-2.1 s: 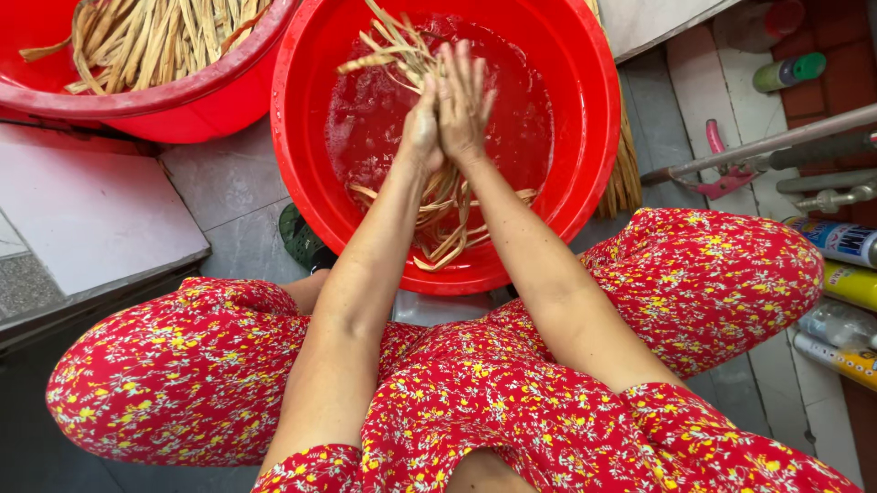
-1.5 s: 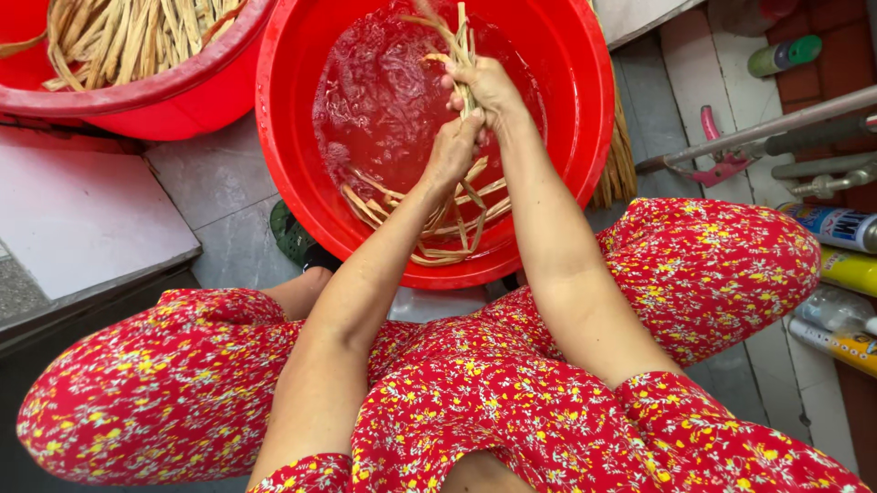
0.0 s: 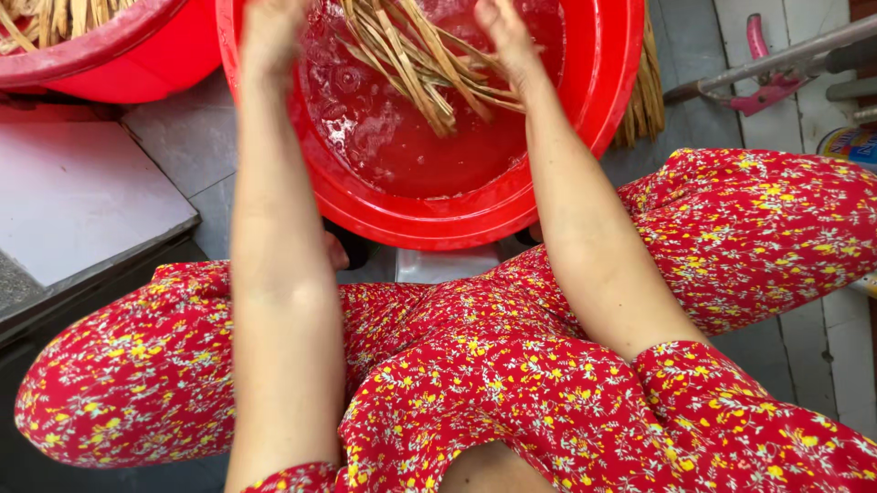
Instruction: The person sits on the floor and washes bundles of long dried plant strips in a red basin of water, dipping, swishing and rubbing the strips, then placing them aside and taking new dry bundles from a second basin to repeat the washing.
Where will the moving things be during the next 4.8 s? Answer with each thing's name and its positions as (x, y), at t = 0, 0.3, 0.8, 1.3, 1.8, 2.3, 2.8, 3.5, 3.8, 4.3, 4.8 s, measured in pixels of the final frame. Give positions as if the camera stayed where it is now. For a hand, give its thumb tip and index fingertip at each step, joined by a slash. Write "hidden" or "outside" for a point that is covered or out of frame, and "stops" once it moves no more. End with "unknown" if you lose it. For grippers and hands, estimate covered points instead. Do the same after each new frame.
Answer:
bundle of long dried plant strips: (418, 58) (387, 64) (366, 37) outside outside (407, 38) (402, 49) (404, 59) (408, 63) (396, 58) (403, 72)
right hand: (476, 1)/outside (410, 115)/(410, 89) (378, 90)/(400, 70) (376, 69)/(367, 69) (432, 71)/(430, 83) (426, 110)/(424, 109) (438, 84)/(435, 84) (440, 100)/(443, 101) (443, 104)/(445, 108) (419, 67)/(418, 86) (433, 49)/(442, 89)

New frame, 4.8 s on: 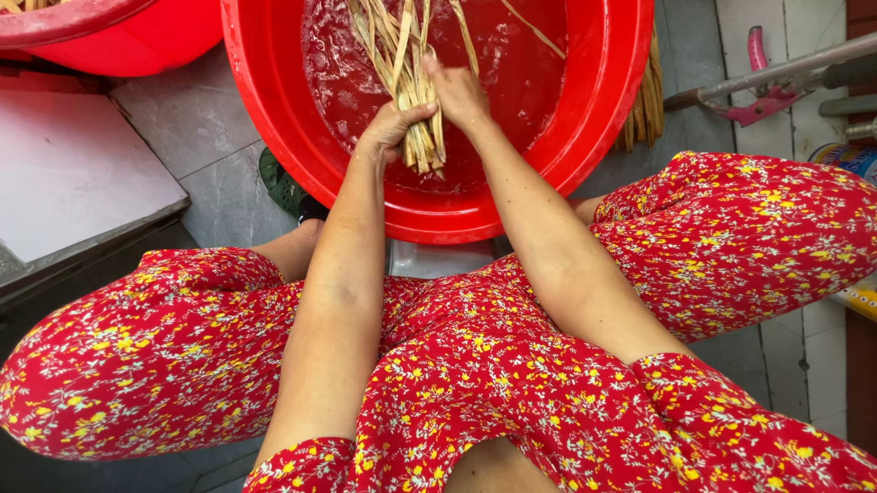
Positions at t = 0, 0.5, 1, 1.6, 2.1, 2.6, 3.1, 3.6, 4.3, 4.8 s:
bundle of long dried plant strips: (401, 66) (391, 65) (389, 61) (413, 60) (402, 7) (450, 15) outside (467, 45) outside outside
left hand: (434, 100)/(435, 93) (395, 95)/(412, 90) (412, 125)/(404, 114) (444, 145)/(436, 135) (421, 111)/(415, 107) (468, 122)/(446, 121) (384, 26)/(393, 18) (470, 108)/(455, 115) (419, 48)/(420, 54) (450, 96)/(449, 105)
right hand: (432, 45)/(440, 85) (436, 50)/(430, 50) (453, 125)/(468, 129) (423, 150)/(432, 149) (464, 64)/(458, 60) (422, 11)/(421, 18) outside outside outside/(365, 0) outside

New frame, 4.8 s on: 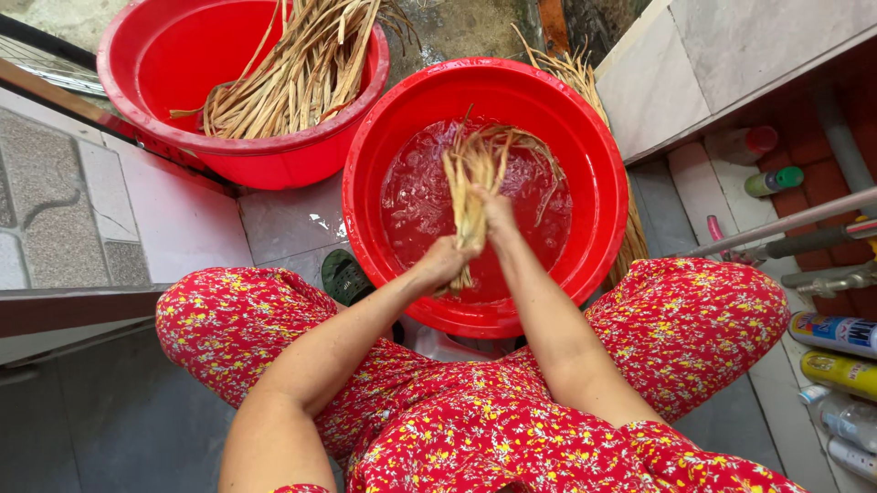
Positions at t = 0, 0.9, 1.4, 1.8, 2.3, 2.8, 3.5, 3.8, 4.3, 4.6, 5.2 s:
bundle of long dried plant strips: (473, 178) (462, 182) (386, 123) (424, 158) (457, 182) (419, 158) (461, 200) (419, 149) (473, 193) (478, 199) (488, 210)
left hand: (480, 248)/(477, 254) (460, 221)/(459, 226) (397, 168)/(396, 173) (439, 200)/(439, 194) (459, 233)/(459, 230) (418, 199)/(418, 203) (459, 234)/(456, 235) (412, 174)/(416, 177) (467, 234)/(466, 234) (463, 229)/(462, 233) (467, 241)/(465, 237)
right hand: (473, 178)/(470, 181) (484, 164)/(473, 178) (556, 169)/(527, 174) (450, 175)/(426, 192) (467, 171)/(457, 174) (582, 166)/(544, 168) (552, 165)/(544, 168) (558, 163)/(517, 171) (480, 171)/(475, 171) (488, 161)/(483, 164) (509, 161)/(505, 163)

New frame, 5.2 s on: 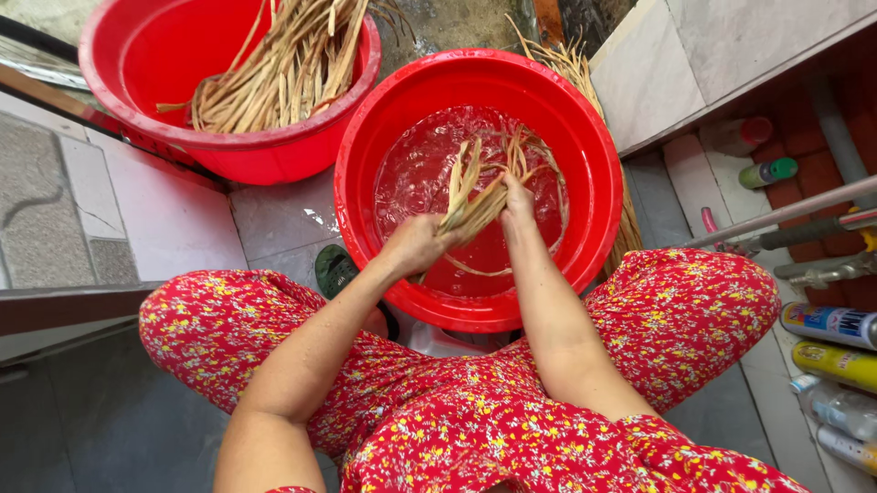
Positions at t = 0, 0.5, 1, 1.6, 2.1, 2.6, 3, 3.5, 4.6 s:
bundle of long dried plant strips: (480, 203) (485, 190) (418, 154) (441, 161) (477, 214) (405, 148) (396, 144) (484, 216) (489, 225)
left hand: (460, 234)/(458, 230) (445, 213)/(444, 212) (383, 177)/(379, 175) (441, 210)/(435, 219) (458, 250)/(455, 242) (392, 164)/(403, 171) (382, 163)/(399, 162) (464, 238)/(471, 257) (474, 272)/(473, 254)
right hand: (500, 153)/(496, 155) (529, 143)/(538, 137) (522, 160)/(552, 147) (435, 175)/(433, 167) (520, 169)/(514, 174) (428, 175)/(424, 205) (435, 176)/(428, 199) (498, 151)/(515, 139) (491, 168)/(495, 162)

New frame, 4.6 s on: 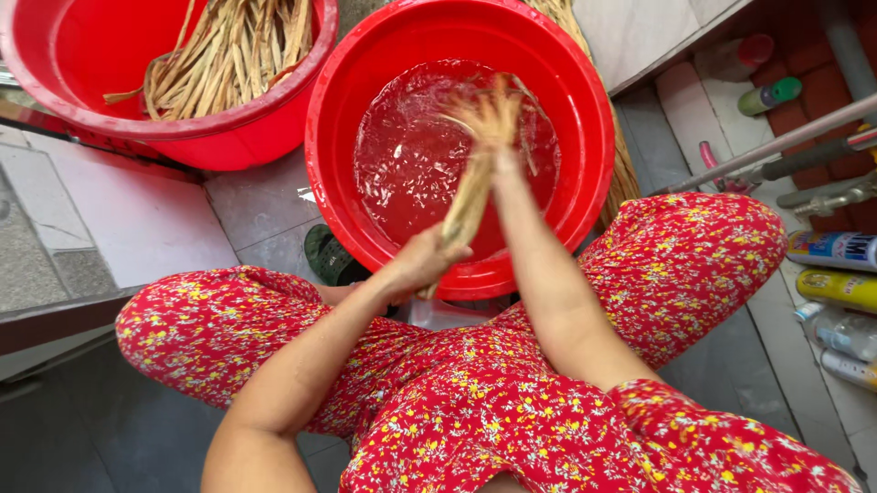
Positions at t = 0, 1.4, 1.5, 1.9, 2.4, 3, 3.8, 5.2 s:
bundle of long dried plant strips: (474, 185) (424, 91) (425, 91) (427, 146) (422, 136) (437, 144) (433, 135) (428, 170)
left hand: (463, 236)/(461, 217) (455, 169)/(454, 167) (456, 168)/(455, 165) (454, 201)/(446, 202) (462, 194)/(462, 191) (456, 181)/(473, 194) (445, 179)/(456, 192) (451, 197)/(468, 223)
right hand: (469, 122)/(473, 115) (417, 117)/(413, 102) (421, 117)/(420, 101) (451, 182)/(445, 198) (451, 168)/(448, 180) (469, 174)/(466, 178) (438, 191)/(442, 188) (436, 219)/(438, 212)

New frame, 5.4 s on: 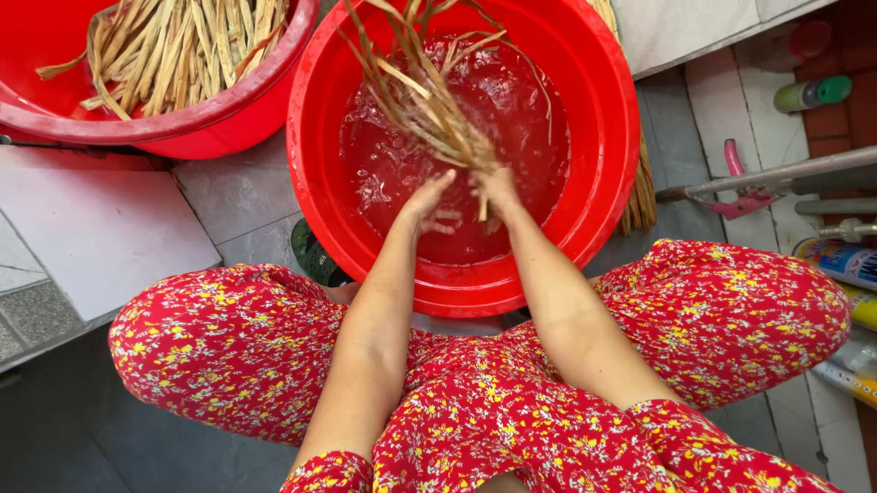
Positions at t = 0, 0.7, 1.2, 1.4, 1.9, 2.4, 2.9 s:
bundle of long dried plant strips: (436, 112) (441, 110) (510, 51) (498, 35) (438, 103) (431, 108) (499, 87)
left hand: (450, 165)/(440, 173) (456, 126)/(462, 125) (331, 8)/(361, 18) (346, 54)/(368, 77) (410, 130)/(402, 145) (450, 100)/(458, 93) (318, 32)/(365, 47)
right hand: (471, 169)/(469, 155) (449, 205)/(455, 200) (602, 125)/(595, 99) (533, 112)/(529, 96) (482, 163)/(483, 165) (440, 178)/(453, 152) (573, 133)/(567, 114)

